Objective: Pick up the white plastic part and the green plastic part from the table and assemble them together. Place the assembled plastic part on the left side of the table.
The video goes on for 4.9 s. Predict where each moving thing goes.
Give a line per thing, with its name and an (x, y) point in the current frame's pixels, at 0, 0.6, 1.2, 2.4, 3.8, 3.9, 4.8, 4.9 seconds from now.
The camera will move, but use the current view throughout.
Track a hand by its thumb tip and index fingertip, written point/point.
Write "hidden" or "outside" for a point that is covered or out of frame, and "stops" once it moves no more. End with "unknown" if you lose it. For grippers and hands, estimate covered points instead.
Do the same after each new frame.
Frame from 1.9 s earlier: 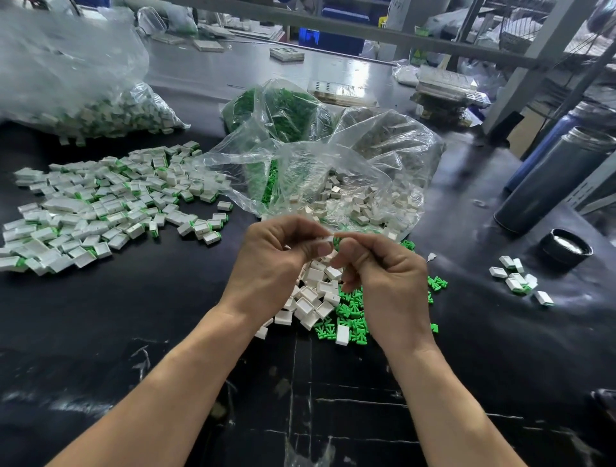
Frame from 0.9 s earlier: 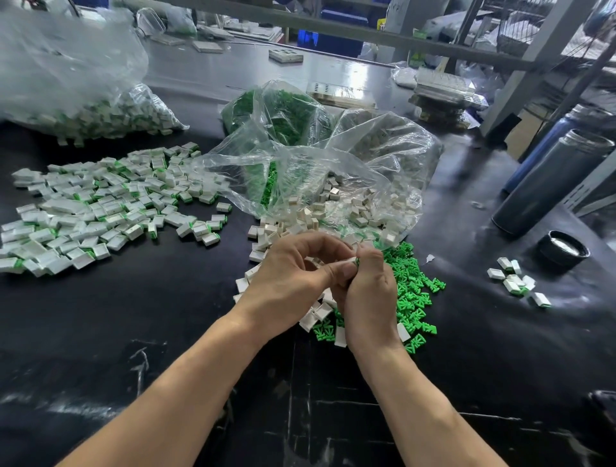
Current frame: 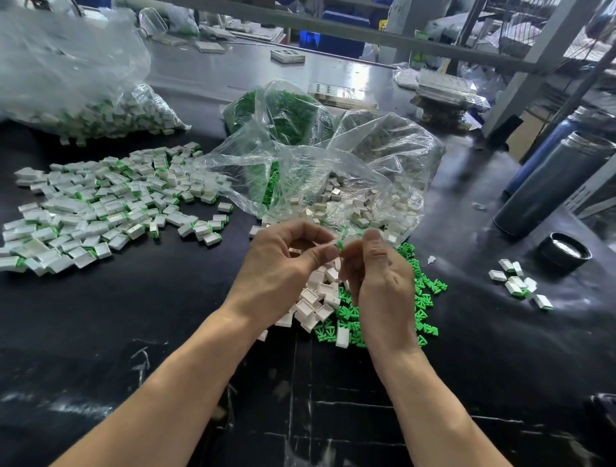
white plastic housing: (330, 245) (327, 249) hidden hidden (211, 239) stops
green plastic clip: (339, 246) hidden hidden hidden (219, 237) stops
left hand: (337, 249)/(335, 244) (336, 257)/(333, 245) (229, 235)/(225, 229) (265, 258)/(257, 250) (322, 253)/(320, 236) (324, 253)/(323, 238) (328, 254)/(329, 242) (328, 252)/(328, 240)
right hand: (372, 227)/(338, 257) (338, 244)/(336, 251) (375, 239)/(374, 267) (358, 278)/(365, 279) (348, 243)/(345, 245) (348, 245)/(348, 246) (341, 249)/(336, 246) (341, 248)/(337, 243)

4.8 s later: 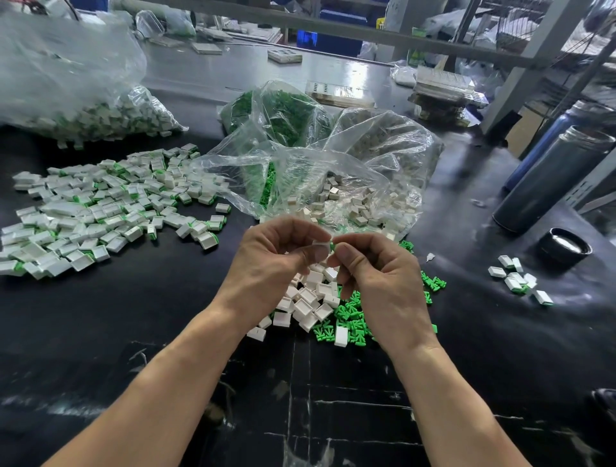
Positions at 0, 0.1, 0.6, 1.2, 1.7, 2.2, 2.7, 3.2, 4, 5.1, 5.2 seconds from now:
white plastic housing: (322, 246) (322, 244) (323, 246) (321, 252) (335, 249) (349, 259) (345, 258) (333, 245) (315, 243) hidden hidden
green plastic clip: (332, 246) (332, 244) (331, 247) (328, 250) (344, 251) (356, 259) (348, 253) (341, 246) (323, 243) hidden hidden
left hand: (325, 253)/(326, 241) (325, 251)/(325, 239) (326, 252)/(325, 246) (326, 258)/(324, 255) (337, 254)/(335, 246) (352, 265)/(348, 257) (350, 261)/(348, 258) (339, 251)/(337, 246) (325, 252)/(322, 239) (277, 241)/(265, 252) (287, 245)/(270, 254)
right hand: (338, 248)/(333, 246) (339, 247)/(334, 242) (336, 246)/(334, 250) (330, 255)/(327, 261) (365, 225)/(323, 265) (357, 236)/(328, 265) (359, 237)/(320, 257) (363, 225)/(331, 262) (342, 241)/(338, 251) (366, 271)/(369, 275) (363, 276)/(367, 278)

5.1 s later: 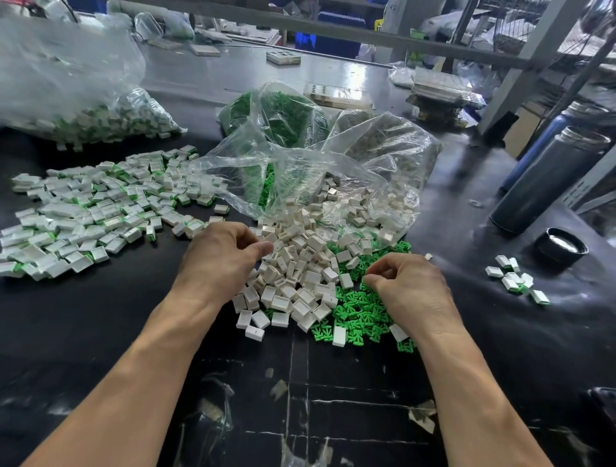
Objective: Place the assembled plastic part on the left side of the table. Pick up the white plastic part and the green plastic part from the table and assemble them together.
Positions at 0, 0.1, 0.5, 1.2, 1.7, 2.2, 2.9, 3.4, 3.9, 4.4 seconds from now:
white plastic housing: hidden hidden hidden (288, 234) (311, 238) (323, 255) (324, 255) (324, 253) (325, 251) (328, 251)
left hand: (276, 242)/(263, 253) (285, 246)/(268, 255) (289, 275)/(275, 265) (296, 241)/(291, 227) (311, 246)/(314, 230) (320, 256)/(330, 248) (325, 261)/(331, 256) (327, 260)/(324, 249) (327, 256)/(323, 248) (334, 258)/(334, 242)
right hand: (364, 272)/(366, 276) (361, 276)/(365, 278) (365, 272)/(364, 277) (358, 278)/(367, 275) (374, 248)/(372, 265) (345, 239)/(340, 249) (338, 244)/(335, 252) (335, 247)/(333, 250) (337, 244)/(332, 251) (343, 241)/(337, 250)

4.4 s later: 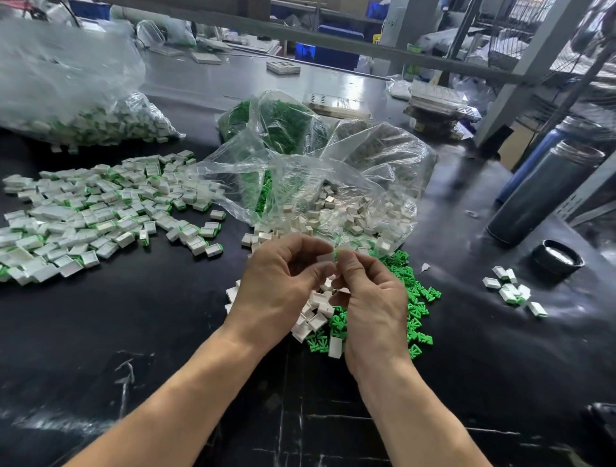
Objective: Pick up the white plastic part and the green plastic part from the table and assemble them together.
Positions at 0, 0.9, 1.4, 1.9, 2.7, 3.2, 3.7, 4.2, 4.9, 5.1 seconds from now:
white plastic housing: (325, 259) (319, 262) (321, 270) (323, 274) (320, 262) (342, 270) (342, 267) (341, 265) (336, 264) (335, 261)
green plastic clip: (335, 254) (331, 256) (331, 269) (333, 273) (328, 259) (351, 270) (349, 265) (349, 263) (337, 255) (334, 253)
left hand: (332, 267)/(331, 251) (319, 271)/(327, 254) (319, 276)/(328, 260) (324, 277)/(336, 262) (319, 264)/(325, 254) (347, 275)/(349, 267) (347, 273)/(347, 264) (347, 271)/(346, 264) (343, 269)/(345, 263) (341, 267)/(341, 261)
right hand: (340, 249)/(334, 258) (326, 262)/(326, 269) (329, 273)/(326, 281) (329, 275)/(332, 286) (335, 256)/(332, 267) (351, 236)/(317, 267) (355, 235)/(316, 259) (356, 237)/(317, 258) (356, 244)/(314, 261) (354, 235)/(309, 262)

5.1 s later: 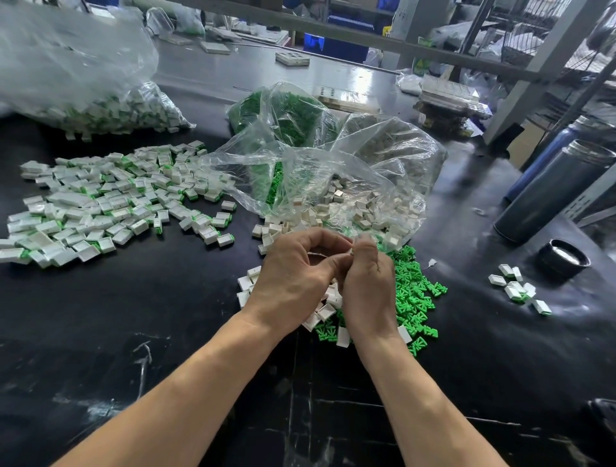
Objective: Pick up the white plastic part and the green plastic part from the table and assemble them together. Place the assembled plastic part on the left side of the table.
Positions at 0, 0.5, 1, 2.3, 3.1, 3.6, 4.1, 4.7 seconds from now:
white plastic housing: (348, 252) (333, 242) (324, 244) hidden (225, 239) stops
green plastic clip: (346, 245) (339, 240) (331, 242) hidden hidden hidden hidden (231, 236)
left hand: (352, 259)/(352, 253) (336, 251)/(336, 237) (330, 250)/(329, 237) (301, 261)/(286, 256) (301, 265)/(294, 256) (300, 266)/(293, 263) (308, 259)/(300, 264) (337, 248)/(335, 239)
right hand: (366, 228)/(321, 253) (340, 241)/(339, 249) (354, 239)/(350, 256) (359, 279)/(364, 281) (356, 277)/(362, 281) (366, 255)/(367, 252) (361, 254)/(359, 248) (350, 242)/(351, 237)

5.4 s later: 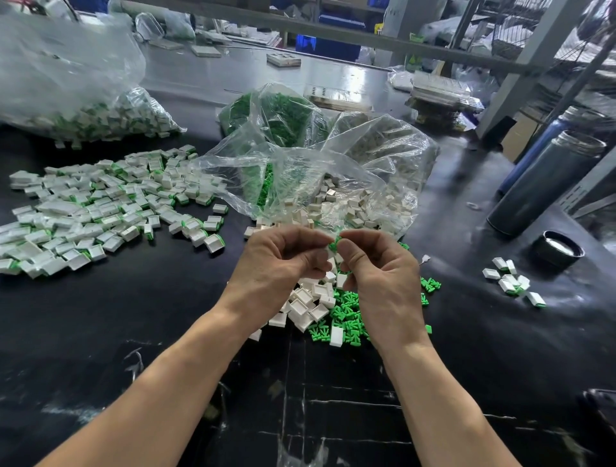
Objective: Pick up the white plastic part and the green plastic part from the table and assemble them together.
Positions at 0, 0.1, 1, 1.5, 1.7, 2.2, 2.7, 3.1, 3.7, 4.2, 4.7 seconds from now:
white plastic housing: (324, 249) (325, 250) (320, 254) (321, 251) (321, 251) (319, 253) (336, 254) (344, 255) (346, 253) (350, 254) (344, 251)
green plastic clip: (334, 246) (335, 245) (326, 253) (328, 248) (329, 246) (330, 247) (344, 253) (353, 254) (355, 254) (356, 253) (352, 249)
left hand: (324, 255)/(330, 243) (323, 255)/(329, 244) (309, 263)/(320, 252) (308, 265)/(324, 254) (318, 254)/(326, 243) (316, 248)/(326, 250) (330, 258)/(336, 244) (342, 258)/(343, 254) (350, 256)/(353, 251) (354, 258)/(353, 254) (347, 256)/(344, 253)
right hand: (339, 241)/(341, 237) (338, 242)/(340, 240) (326, 258)/(326, 258) (324, 264)/(322, 262) (330, 251)/(330, 249) (334, 252)/(329, 237) (361, 225)/(310, 280) (365, 225)/(329, 284) (361, 230)/(316, 253) (362, 233)/(327, 271) (368, 228)/(328, 274)

